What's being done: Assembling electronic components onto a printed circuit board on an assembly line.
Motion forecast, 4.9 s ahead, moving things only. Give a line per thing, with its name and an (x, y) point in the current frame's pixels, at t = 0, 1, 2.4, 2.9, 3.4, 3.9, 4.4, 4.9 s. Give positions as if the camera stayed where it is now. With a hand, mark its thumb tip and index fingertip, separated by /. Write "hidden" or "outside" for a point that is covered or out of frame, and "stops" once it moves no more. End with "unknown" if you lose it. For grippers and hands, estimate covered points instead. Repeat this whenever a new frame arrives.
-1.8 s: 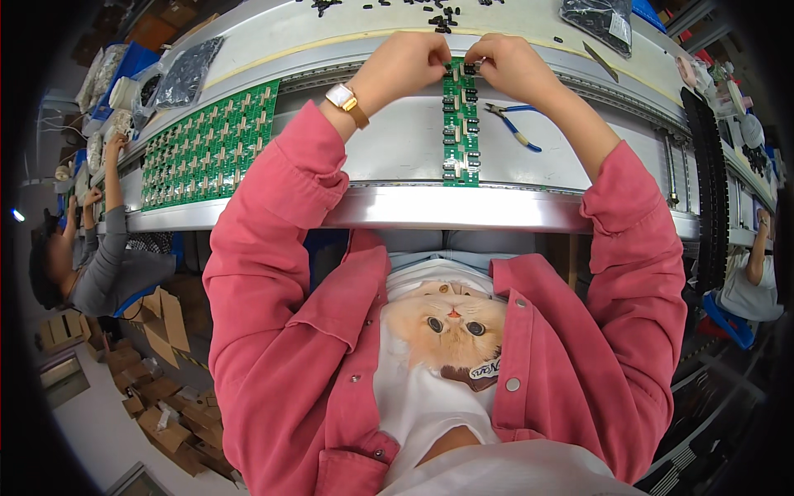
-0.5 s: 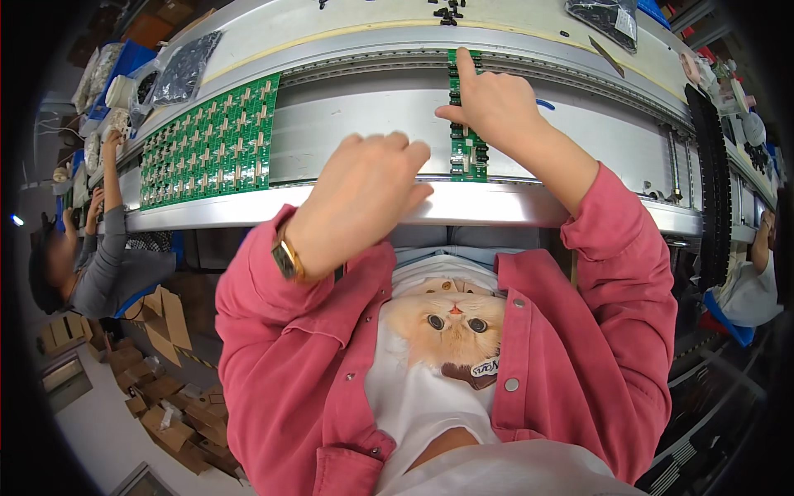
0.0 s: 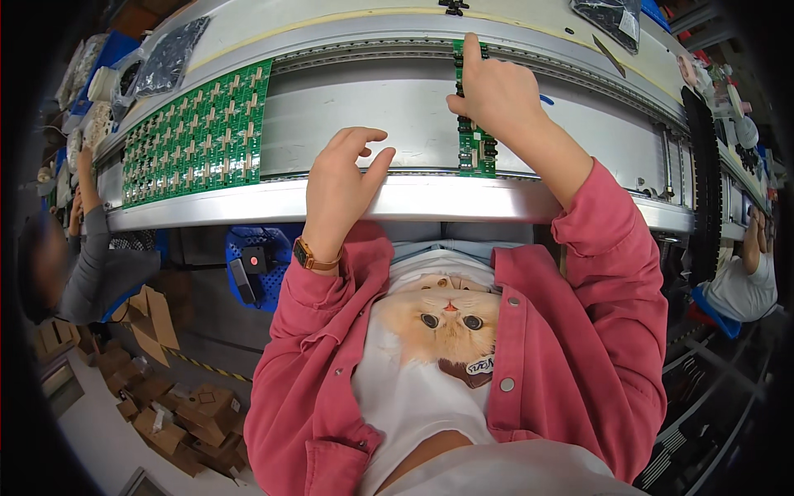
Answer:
narrow green circuit board: (473, 117) (740, 204) (717, 217) stops
narrow green circuit board: (254, 122) (254, 122) (254, 122) (256, 129) (386, 80) (480, 113) stops
left hand: (384, 155)/(381, 139) (580, 131)/(576, 126) (470, 147)/(476, 137) (280, 184)/(273, 180) (362, 182)/(373, 166) (454, 1)/(456, 1) outside (475, 71)/(487, 59)
right hand: (458, 95)/(477, 41) (747, 190)/(750, 205) (383, 66)/(388, 73) (217, 139)/(223, 146) (369, 83)/(369, 97) (512, 119)/(509, 130) (512, 117)/(512, 130) (496, 27)/(494, 20)

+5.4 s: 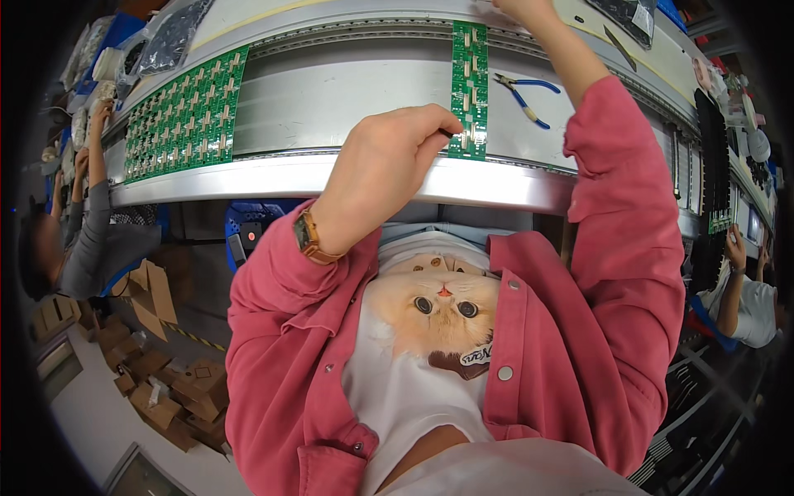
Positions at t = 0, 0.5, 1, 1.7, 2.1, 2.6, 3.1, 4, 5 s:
small black capacitor: (447, 133) (458, 131) (462, 132) (448, 144) (440, 151) stops
small black capacitor: hidden (524, 108) (512, 123) (499, 123) (478, 136) (466, 141) (461, 146) stops
small black capacitor: hidden hidden hidden hidden hidden hidden hidden (433, 131) (453, 150)
left hand: (435, 143)/(451, 127) (455, 134)/(461, 127) (456, 134)/(464, 126) (460, 136)/(471, 116) outside (435, 2)/(438, 2) (431, 17)/(438, 17) (414, 144)/(422, 132) (429, 159)/(432, 158)
right hand: outside (524, 116)/(517, 98) (514, 131)/(510, 115) (509, 131)/(502, 119) (489, 142)/(481, 134) (473, 149)/(461, 142) (468, 155)/(455, 147) (487, 62)/(475, 49) (459, 11)/(458, 9)

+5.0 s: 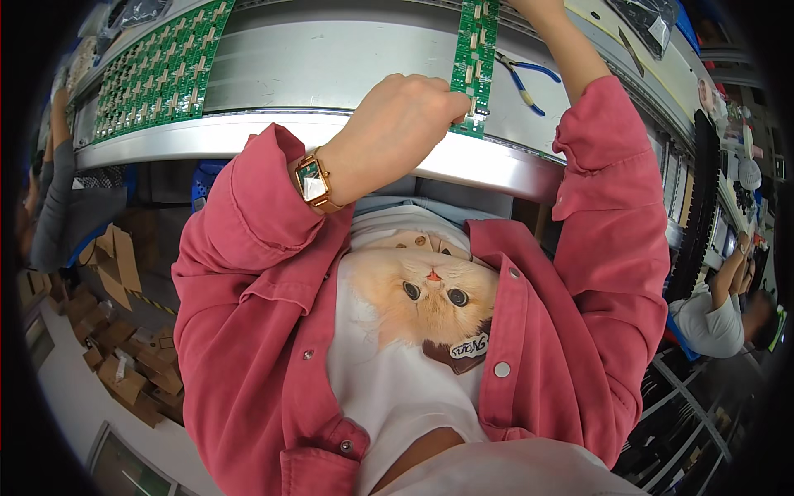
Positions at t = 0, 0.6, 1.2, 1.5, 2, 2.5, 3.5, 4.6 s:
small black capacitor: hidden hidden hidden hidden hidden outside (461, 61) (459, 66)
left hand: (439, 117)/(443, 116) outside outside outside outside outside (448, 52)/(445, 58) outside
right hand: outside outside (491, 106)/(482, 97) (489, 105)/(480, 99) (489, 106)/(479, 99) (519, 24)/(509, 13) outside (501, 23)/(492, 14)

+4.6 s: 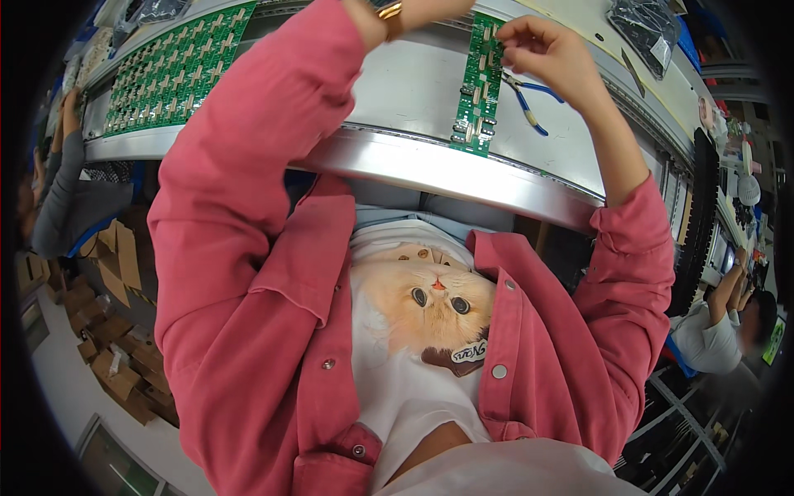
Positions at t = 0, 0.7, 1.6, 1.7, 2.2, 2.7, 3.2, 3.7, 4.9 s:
small black capacitor: (501, 41) (491, 95) stops
small black capacitor: hidden hidden (482, 13) (497, 50) (471, 100) (471, 105) (470, 107) (466, 102) (466, 102)
small black capacitor: hidden hidden hidden hidden hidden hidden (517, 16) (504, 81) (498, 89)
left hand: outside outside (480, 28)/(484, 25) (489, 55)/(493, 50) (465, 94)/(464, 96) (471, 101)/(465, 103) (470, 104)/(468, 105) outside (479, 28)/(486, 27)
right hand: (508, 56)/(500, 47) (505, 98)/(497, 93) (524, 30)/(518, 23) (533, 17)/(531, 12) outside (531, 14)/(523, 7) (526, 30)/(517, 24) (518, 91)/(506, 78) (531, 24)/(528, 20)

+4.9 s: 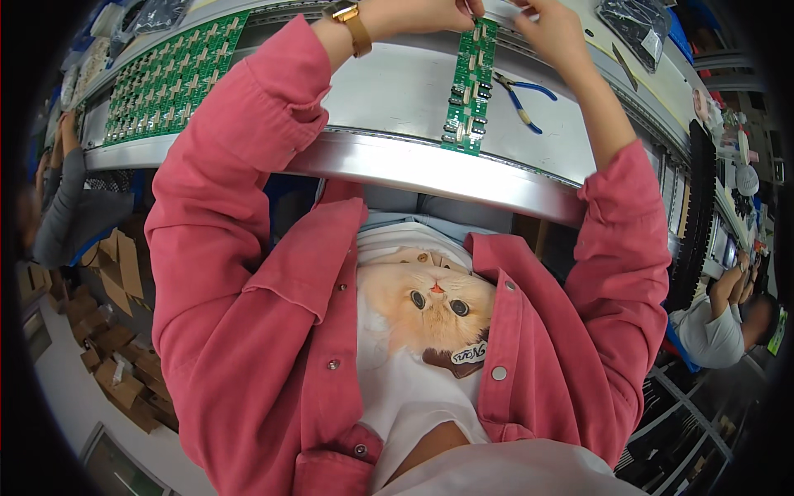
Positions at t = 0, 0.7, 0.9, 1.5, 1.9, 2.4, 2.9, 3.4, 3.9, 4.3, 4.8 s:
small black capacitor: (474, 16) (461, 49) stops
small black capacitor: hidden hidden hidden hidden (506, 9) (495, 50) (486, 57) stops
small black capacitor: hidden hidden hidden hidden hidden hidden hidden (467, 4) (458, 21) (455, 49) (456, 57)
left hand: (461, 23)/(468, 22) (448, 45)/(453, 43) (452, 45)/(455, 49) (455, 46)/(457, 50) outside outside outside (453, 8)/(459, 9) (453, 26)/(457, 27) (442, 51)/(449, 51) (446, 55)/(449, 54)
right hand: (513, 17)/(511, 13) outside outside outside (504, 3)/outside (502, 56)/(493, 47) (495, 61)/(485, 54) (496, 65)/(485, 59) (502, 35)/(492, 29) outside outside

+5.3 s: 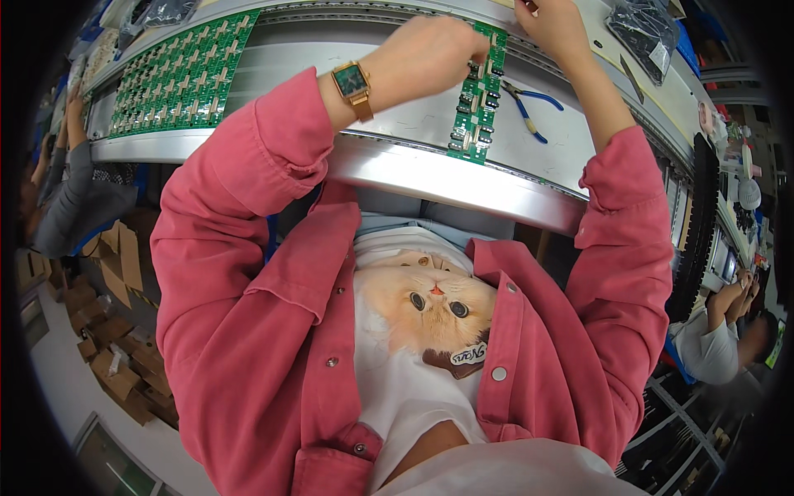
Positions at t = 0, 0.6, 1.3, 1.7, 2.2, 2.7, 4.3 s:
small black capacitor: (531, 6) (501, 50) (491, 61) stops
small black capacitor: hidden hidden hidden hidden (477, 4) (467, 35) (468, 46)
left hand: (463, 56)/(467, 53) outside outside outside outside (458, 35)/(461, 38) (456, 47)/(457, 50)
right hand: (528, 18)/(524, 17) (508, 55)/(499, 48) (502, 63)/(494, 59) stops

